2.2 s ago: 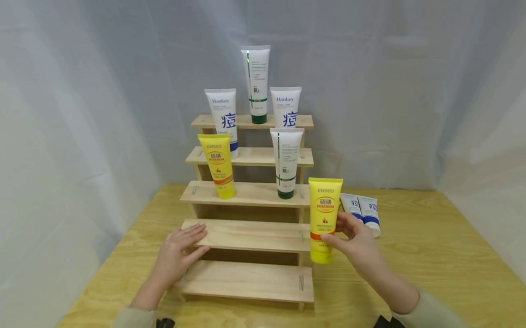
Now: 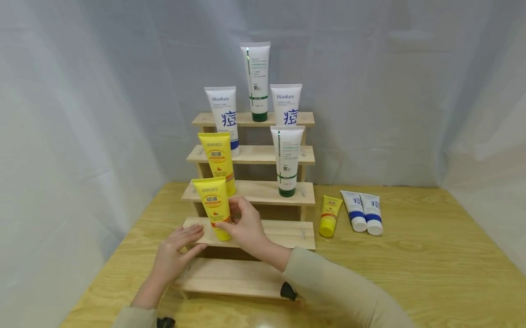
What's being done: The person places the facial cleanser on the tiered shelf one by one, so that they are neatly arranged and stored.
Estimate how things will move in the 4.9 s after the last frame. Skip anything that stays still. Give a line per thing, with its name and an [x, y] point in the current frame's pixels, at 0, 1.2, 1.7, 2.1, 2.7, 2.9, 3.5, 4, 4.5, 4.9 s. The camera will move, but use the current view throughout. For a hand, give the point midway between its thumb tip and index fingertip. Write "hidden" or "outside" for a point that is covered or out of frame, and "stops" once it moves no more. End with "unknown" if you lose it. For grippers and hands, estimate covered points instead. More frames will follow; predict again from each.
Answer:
right hand: [215, 211] [247, 215] [287, 223] [316, 225] [326, 218] [327, 217] [325, 216] [319, 217] [320, 218] [327, 213]

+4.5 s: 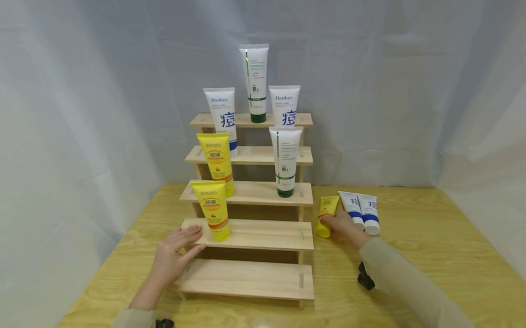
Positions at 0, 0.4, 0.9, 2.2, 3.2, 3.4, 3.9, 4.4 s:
yellow facial cleanser tube: [326, 216] [332, 209] [337, 205] [302, 210] [284, 213] stops
right hand: [318, 218] [325, 213] [328, 214] [294, 222] [279, 221] [279, 220] [283, 220] [302, 217]

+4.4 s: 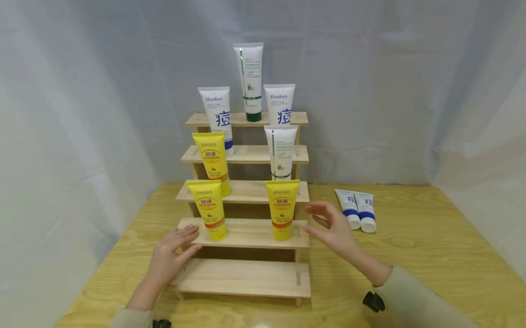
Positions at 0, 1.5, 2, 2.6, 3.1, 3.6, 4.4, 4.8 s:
white and blue Hankey cleanser tube: [366, 211] [366, 211] [366, 211] [366, 212] [373, 210] [368, 205] [359, 203] [351, 207]
right hand: [299, 215] [366, 206] [362, 213] [360, 215] [367, 214] [362, 211] [350, 214] [342, 220]

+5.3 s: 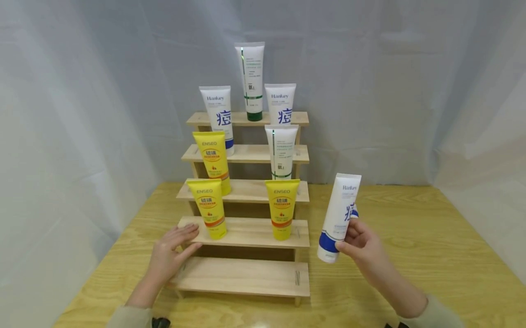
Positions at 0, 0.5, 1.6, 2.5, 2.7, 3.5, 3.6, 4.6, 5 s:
white and blue Hankey cleanser tube: [339, 218] [318, 227] [248, 245] [217, 253] [214, 255] [211, 258] [211, 258] [207, 257] [207, 256]
right hand: [326, 228] [306, 237] [245, 256] [217, 262] [215, 263] stops

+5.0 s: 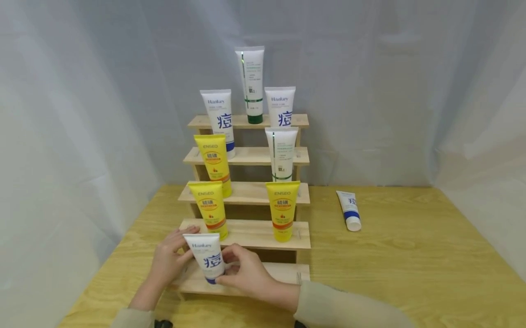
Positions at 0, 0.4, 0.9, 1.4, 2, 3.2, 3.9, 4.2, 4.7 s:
right hand: [212, 264] [231, 258] [270, 250] [306, 236] [334, 209] [346, 207] [336, 213] stops

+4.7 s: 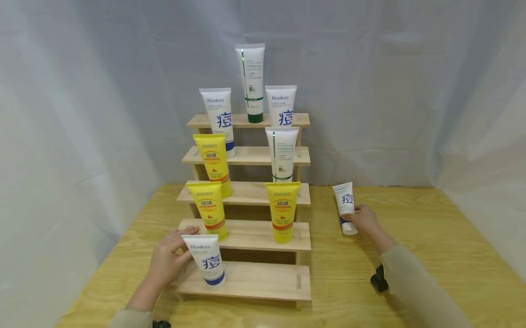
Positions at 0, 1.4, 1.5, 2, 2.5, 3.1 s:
white and blue Hankey cleanser tube: [346, 208] [316, 244] [310, 246] [286, 261] [284, 264] hidden
right hand: [339, 211] [302, 248] [296, 250] [276, 261] [274, 265] unknown

